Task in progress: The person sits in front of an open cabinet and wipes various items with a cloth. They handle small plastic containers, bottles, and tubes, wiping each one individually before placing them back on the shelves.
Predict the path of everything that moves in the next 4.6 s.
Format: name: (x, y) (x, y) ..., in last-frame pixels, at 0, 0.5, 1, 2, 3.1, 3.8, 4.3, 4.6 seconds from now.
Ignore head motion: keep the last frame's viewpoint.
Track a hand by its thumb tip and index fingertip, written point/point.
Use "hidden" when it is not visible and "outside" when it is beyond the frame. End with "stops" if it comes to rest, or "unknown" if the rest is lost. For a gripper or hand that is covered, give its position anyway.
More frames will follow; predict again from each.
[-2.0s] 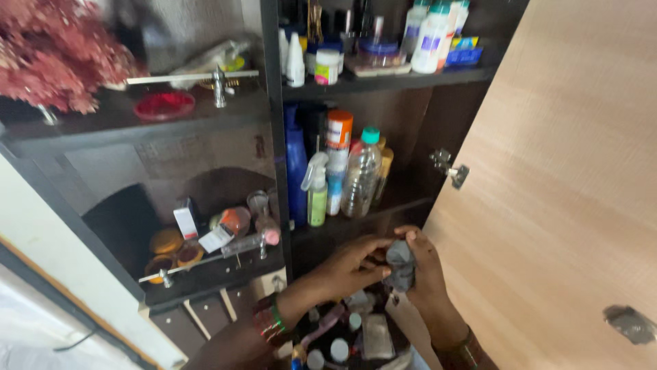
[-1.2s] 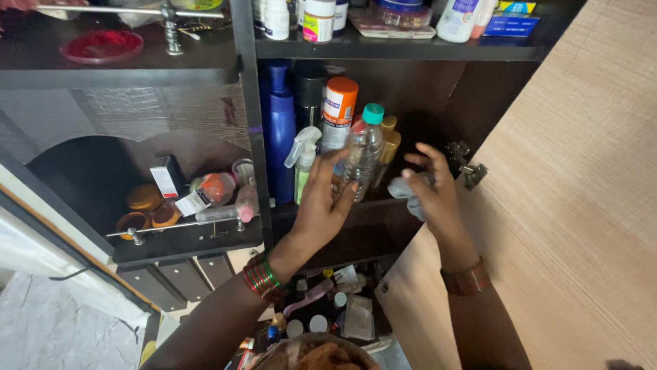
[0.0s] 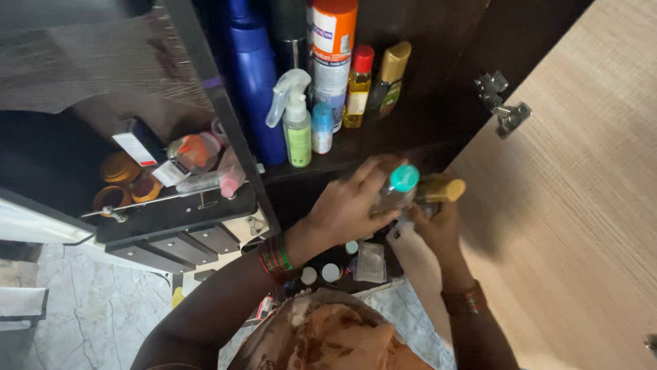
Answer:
grey cloth: (423, 210) (374, 216) (374, 208) (398, 125) (417, 137) (386, 224) (376, 214) (378, 216)
clear plastic bottle with teal cap: (396, 193) (358, 198) (362, 191) (352, 183) stops
small gold-capped bottle: (436, 191) (387, 197) (385, 187) (390, 182) (390, 182) (390, 182) hidden hidden
dark flat bottle with gold cap: (388, 82) (388, 82) (388, 82) (407, 76) (442, 115) (393, 211) (380, 198) (379, 195)
yellow oil bottle with red cap: (357, 88) (357, 88) (357, 88) hidden (382, 110) (368, 217) (357, 208) (358, 207)
left hand: (394, 216)/(391, 168) (363, 207)/(351, 195) (365, 199)/(357, 195) (373, 100)/(402, 36) (381, 123)/(389, 92) (366, 220)/(375, 208) (348, 217)/(362, 192) (350, 211)/(363, 181)
right hand: (411, 207)/(427, 180) (373, 209)/(390, 191) (374, 199)/(397, 177) (388, 99)/(421, 53) (423, 127)/(442, 113) (387, 218)/(400, 206) (377, 206)/(393, 193) (380, 207)/(397, 189)

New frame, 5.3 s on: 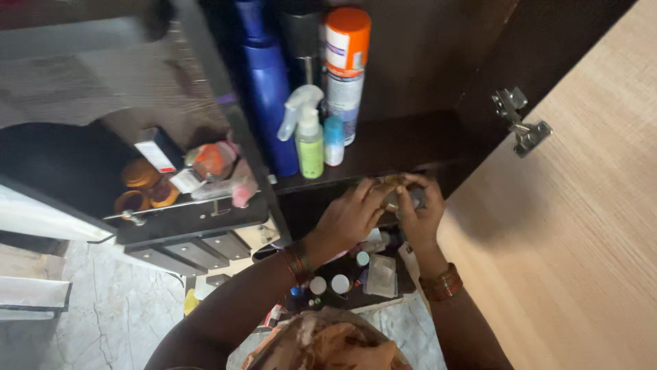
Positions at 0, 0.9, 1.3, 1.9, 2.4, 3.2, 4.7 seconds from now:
grey cloth: (407, 198) (369, 161) (347, 139) (342, 161) (373, 222) (348, 215) (397, 95)
green trigger spray bottle: (309, 136) hidden hidden (329, 136) (326, 193) (339, 191) hidden
small white bottle with blue cap: (334, 141) (342, 110) (346, 111) (351, 133) (378, 198) (351, 203) hidden
left hand: (382, 214)/(390, 185) (319, 111)/(320, 51) (333, 120)/(324, 75) (331, 150)/(327, 109) (334, 209)/(326, 175) (345, 198)/(342, 179) (366, 193)/(353, 135)
right hand: (401, 190)/(409, 180) (337, 132)/(344, 88) (338, 124)/(351, 98) (340, 145)/(350, 112) (374, 210)/(386, 184) (346, 204)/(355, 190) (373, 86)/(408, 15)

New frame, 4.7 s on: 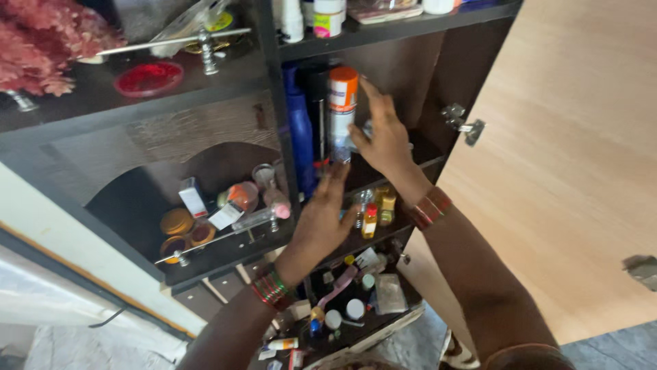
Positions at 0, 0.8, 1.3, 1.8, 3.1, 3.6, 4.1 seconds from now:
grey cloth: (368, 131) (393, 134) (441, 210) hidden (398, 237) (394, 241) (400, 223)
white aerosol can with orange cap: (341, 115) (386, 120) (436, 187) (412, 214) (409, 202) (405, 202) (411, 193)
left hand: (358, 205)/(342, 162) (376, 160)/(368, 116) (421, 213)/(421, 178) (402, 223)/(405, 206) (398, 214)/(393, 193) (390, 219)/(388, 198) (397, 212)/(396, 188)
right hand: (349, 127)/(366, 79) (374, 125)/(405, 81) (429, 198)/(445, 166) (407, 212)/(417, 198) (396, 226)/(412, 199) (394, 230)/(411, 202) (404, 206)/(404, 196)

